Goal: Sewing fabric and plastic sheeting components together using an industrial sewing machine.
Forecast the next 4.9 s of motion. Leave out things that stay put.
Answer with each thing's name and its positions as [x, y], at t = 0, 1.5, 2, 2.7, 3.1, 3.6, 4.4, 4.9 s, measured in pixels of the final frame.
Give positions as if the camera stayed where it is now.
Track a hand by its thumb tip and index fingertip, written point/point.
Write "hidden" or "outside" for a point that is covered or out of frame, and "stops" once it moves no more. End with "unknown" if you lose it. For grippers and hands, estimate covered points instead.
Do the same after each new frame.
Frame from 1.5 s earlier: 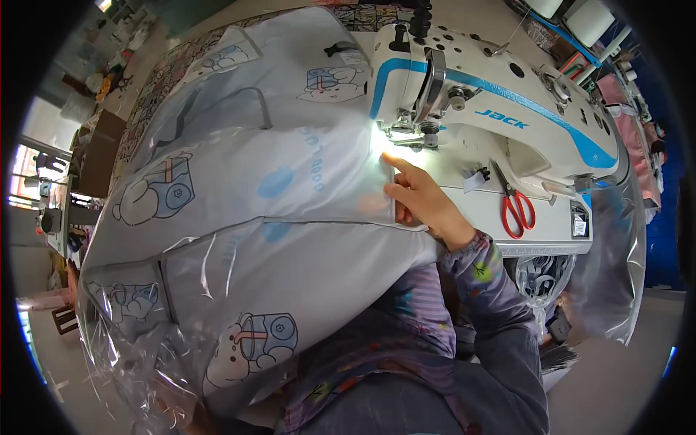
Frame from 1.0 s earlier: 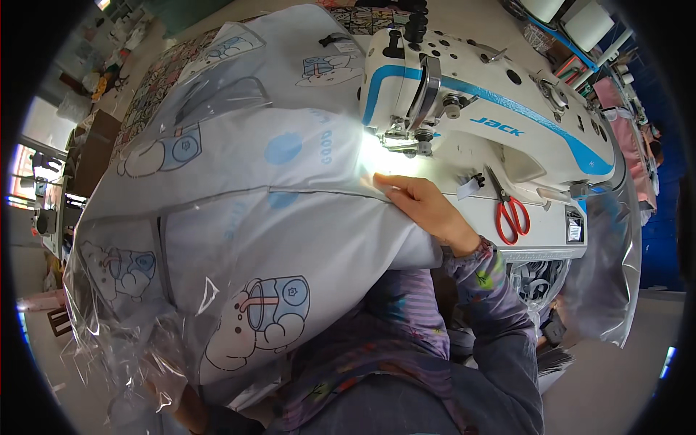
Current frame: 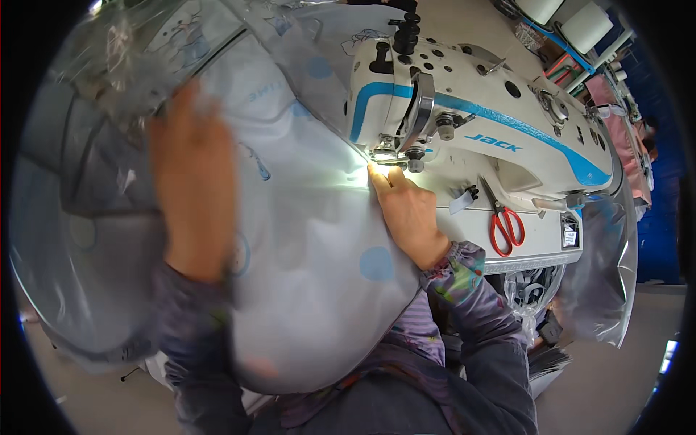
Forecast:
large grey printed cover with clear plastic: [228, 185] [201, 185] [188, 179] [190, 188] [194, 204] [202, 214] [234, 203] [281, 248]
grey fabric flap with puppy print: hidden hidden hidden hidden hidden hidden [524, 394] [539, 415]
left hand: [220, 126]/[213, 101] [291, 252]/[301, 243] [280, 202]/[292, 200] [348, 223]/[340, 215] [359, 218]/[363, 190] [357, 204]/[355, 174] [165, 211]/[158, 195] [241, 218]/[247, 186]
right hand: [388, 189]/[370, 167] [381, 179]/[371, 169] [383, 183]/[368, 170] [362, 278]/[361, 262] [311, 341]/[303, 333] [352, 333]/[340, 324] [512, 362]/[513, 362] [554, 423]/[554, 425]

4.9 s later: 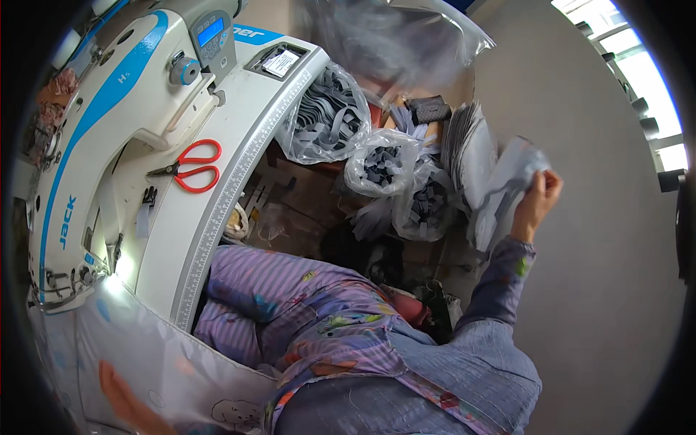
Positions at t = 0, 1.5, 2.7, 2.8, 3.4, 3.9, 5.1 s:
large grey printed cover with clear plastic: [152, 364] [78, 393] [86, 392] [87, 391] [74, 356] [62, 339] [80, 395]
grey fabric flap with puppy print: [506, 190] [163, 387] [174, 381] [173, 379] [161, 368] [166, 353] [146, 385]
left hand: [120, 381]/[107, 365] [147, 287]/[133, 278] [145, 283]/[129, 281] [143, 283]/[129, 281] [136, 271]/[120, 268] [131, 285]/[119, 276] [155, 324]/[159, 324]
right hand: [536, 174]/[539, 175] [245, 356]/[217, 344] [146, 263]/[131, 268] [145, 263]/[130, 268] [166, 280]/[151, 279] [343, 117]/[351, 114] [145, 274]/[153, 272]

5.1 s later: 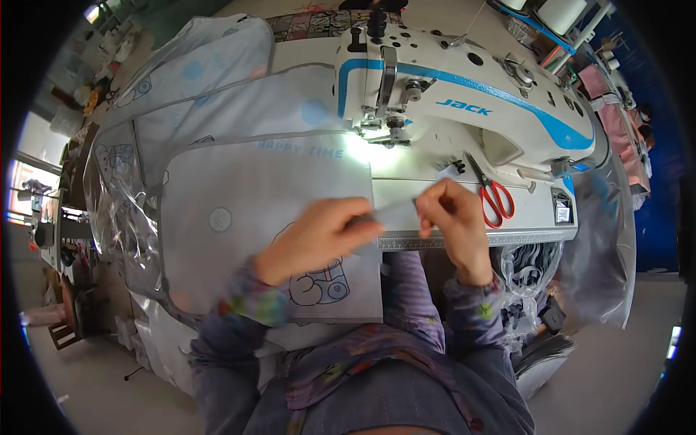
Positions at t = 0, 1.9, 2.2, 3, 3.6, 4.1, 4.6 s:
large grey printed cover with clear plastic: [185, 120] [181, 107] [175, 107] [140, 80] [155, 87] [215, 205] [147, 213]
grey fabric flap with puppy print: [270, 226] [277, 198] [280, 199] [259, 167] [261, 132] [247, 111] [212, 126]
long grey strap: [394, 214] [276, 45] [276, 45] [276, 45] [276, 45] [276, 45] [271, 50]
left hand: [376, 228]/[366, 227] [131, 265]/[128, 263] [149, 284]/[157, 272] [66, 217]/[70, 225] [81, 178]/[85, 184] [130, 88]/[130, 72] [307, 64]/[305, 58]
right hand: [418, 200]/[422, 207] [364, 221]/[345, 194] [365, 233]/[353, 206] [367, 223]/[354, 193] [361, 210]/[352, 189] [350, 202]/[343, 174] [354, 206]/[346, 178]

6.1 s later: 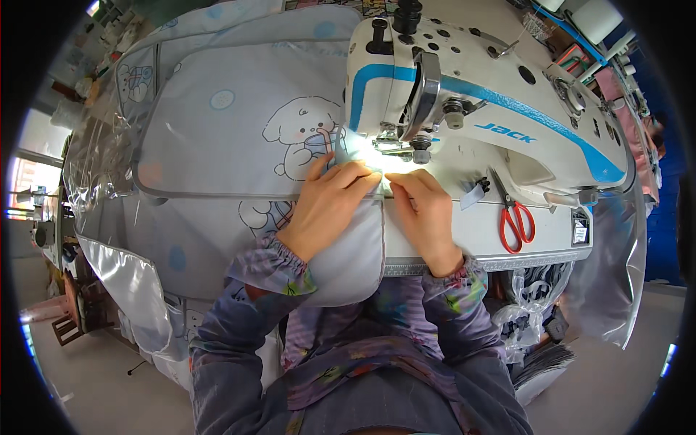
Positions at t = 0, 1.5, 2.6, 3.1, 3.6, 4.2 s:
large grey printed cover with clear plastic: [185, 217] [193, 200] [210, 189] [213, 189] [197, 192] [195, 195]
grey fabric flap with puppy print: [248, 125] [247, 107] [245, 92] stops
left hand: [359, 190]/[374, 179] [364, 169]/[363, 156] unknown
right hand: [398, 187]/[391, 175] [397, 170]/[388, 159] [388, 163]/[384, 160] [389, 163]/[384, 158] [408, 167]/[406, 149] [384, 183]/[378, 163]

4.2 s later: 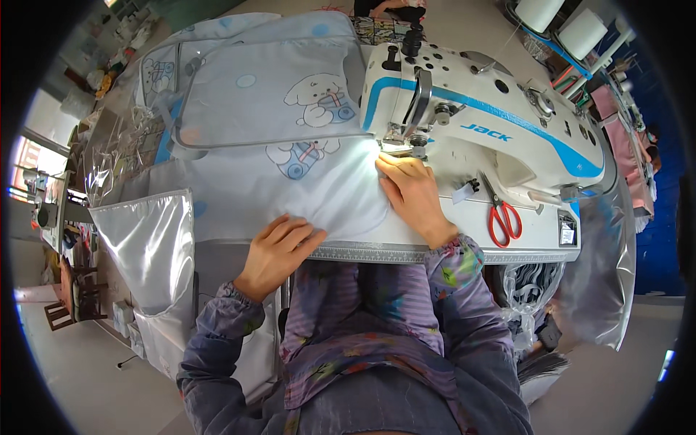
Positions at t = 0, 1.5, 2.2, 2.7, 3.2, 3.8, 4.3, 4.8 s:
large grey printed cover with clear plastic: [217, 179] [218, 167] [250, 192] [253, 189] [257, 179] [255, 174] [251, 166] [252, 221]
left hand: [301, 247]/[321, 230] [308, 203]/[316, 190] [370, 252]/[377, 227] [369, 244]/[377, 222] [377, 209]/[377, 203] [376, 193]/[375, 190] [353, 161]/[361, 151] [200, 311]/[196, 297]
right hand: [385, 182]/[380, 164] [337, 287]/[335, 271] [408, 224]/[401, 207] [391, 217]/[384, 184] [396, 184]/[382, 158] [399, 194]/[393, 175] [385, 189]/[385, 170] [377, 297]/[371, 256]

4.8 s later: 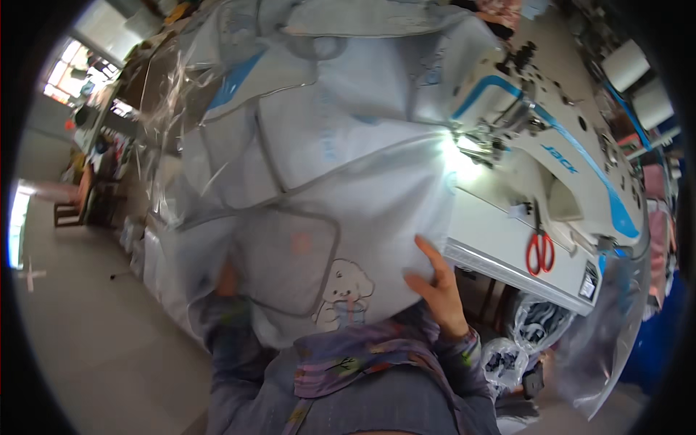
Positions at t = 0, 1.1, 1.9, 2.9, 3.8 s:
large grey printed cover with clear plastic: [304, 174] [317, 157] [314, 136] [324, 132] [313, 134]
left hand: [218, 248]/[218, 234] [244, 219]/[239, 217] [247, 118]/[227, 138] [304, 28]/[278, 40] [278, 71]/[276, 58]
right hand: [406, 283]/[412, 242] [448, 174]/[441, 149] [435, 179]/[444, 157] [405, 260]/[420, 217] [513, 226]/[526, 210]

